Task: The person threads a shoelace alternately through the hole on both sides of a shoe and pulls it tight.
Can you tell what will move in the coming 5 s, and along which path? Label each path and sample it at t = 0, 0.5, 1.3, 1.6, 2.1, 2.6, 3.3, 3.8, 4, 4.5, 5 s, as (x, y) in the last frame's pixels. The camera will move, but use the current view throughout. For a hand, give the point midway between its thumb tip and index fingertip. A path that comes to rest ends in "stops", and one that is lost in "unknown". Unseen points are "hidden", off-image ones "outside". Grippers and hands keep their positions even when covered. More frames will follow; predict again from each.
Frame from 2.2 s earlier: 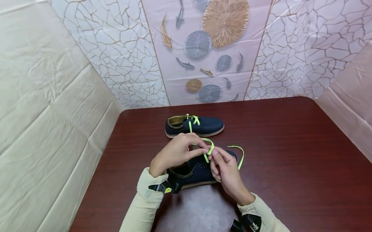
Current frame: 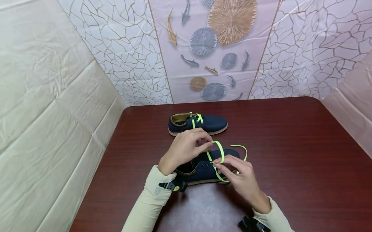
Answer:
neon green shoelace: (222, 155) (224, 158) (225, 161) (225, 161) (224, 161) (224, 161) (224, 162) (224, 162) (224, 161) (220, 161) (216, 160)
left hand: (215, 143) (207, 150) (208, 164) (208, 164) (208, 161) (210, 163) (210, 164) (211, 164) (210, 164) (208, 165) (209, 169)
right hand: (218, 165) (217, 169) (217, 170) (217, 169) (215, 171) (214, 170) (214, 171) (213, 172) (213, 171) (221, 167) (222, 157)

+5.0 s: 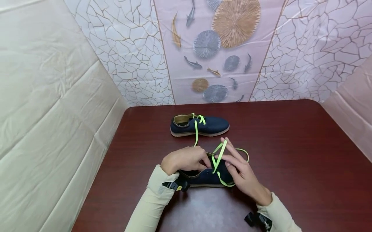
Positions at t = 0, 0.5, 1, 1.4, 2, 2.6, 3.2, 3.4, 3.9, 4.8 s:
neon green shoelace: (219, 161) (223, 164) (224, 164) (225, 164) (221, 170) (220, 169) (212, 164) (212, 164) (211, 164) (213, 161)
left hand: (212, 169) (212, 170) (211, 169) (211, 169) (210, 168) (201, 154) (187, 129) (185, 125) (187, 125) (206, 139)
right hand: (225, 158) (221, 151) (215, 152) (218, 141) (218, 157) (219, 166) (219, 166) (220, 165) (223, 157) (210, 141)

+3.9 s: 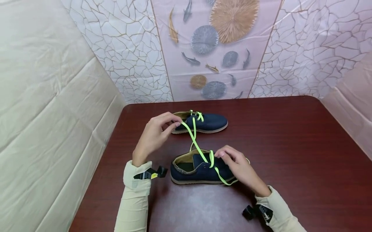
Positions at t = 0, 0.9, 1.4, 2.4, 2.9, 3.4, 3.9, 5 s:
left hand: (185, 123) (204, 136) (205, 149) (203, 145) (201, 146) (194, 141) (185, 130) (194, 122)
right hand: (220, 154) (208, 138) (213, 144) (206, 152) (205, 152) (209, 155) (210, 155) (201, 137)

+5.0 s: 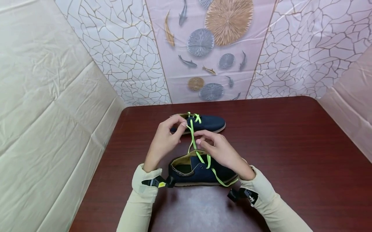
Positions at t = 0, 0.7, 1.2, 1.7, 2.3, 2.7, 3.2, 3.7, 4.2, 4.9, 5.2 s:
neon green shoelace: (205, 159) (206, 157) (205, 157) (210, 161) (211, 163) (211, 164) (213, 167) (216, 169) (216, 174) (220, 172) (219, 169)
left hand: (191, 124) (204, 146) (200, 140) (196, 147) (192, 147) (193, 147) (192, 144) (192, 144) (194, 140) (226, 165) (225, 162)
right hand: (198, 139) (205, 133) (211, 140) (218, 174) (226, 179) (232, 187) (257, 179) (288, 174) (262, 155) (225, 155) (219, 147)

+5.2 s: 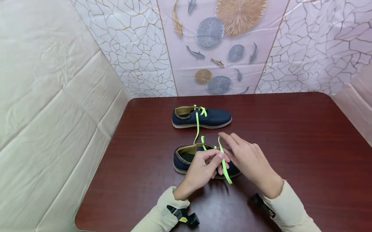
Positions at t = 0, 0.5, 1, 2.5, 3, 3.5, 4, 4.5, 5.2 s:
neon green shoelace: (224, 164) (223, 163) (226, 159) (224, 157) (225, 158) (225, 158) (224, 157) (222, 157) (218, 153)
left hand: (230, 157) (230, 159) (214, 149) (211, 143) (210, 143) (210, 151) (210, 150) (207, 148) (197, 142)
right hand: (225, 142) (221, 145) (218, 136) (213, 143) (212, 145) (213, 146) (212, 146) (213, 144) (218, 140)

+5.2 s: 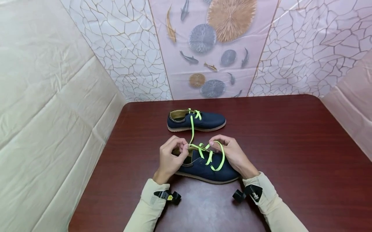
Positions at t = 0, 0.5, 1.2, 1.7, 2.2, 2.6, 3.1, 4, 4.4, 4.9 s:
neon green shoelace: (212, 155) (206, 152) (201, 150) (192, 154) (200, 136) (208, 146) (207, 145) (204, 148) (204, 150) (204, 151)
left hand: (191, 145) (173, 136) (152, 132) (168, 135) (189, 146) (200, 150) (201, 151) (200, 159) (200, 160) (201, 162)
right hand: (212, 142) (210, 145) (211, 142) (203, 149) (204, 132) (204, 142) (205, 147) (205, 152) (206, 155) (205, 158)

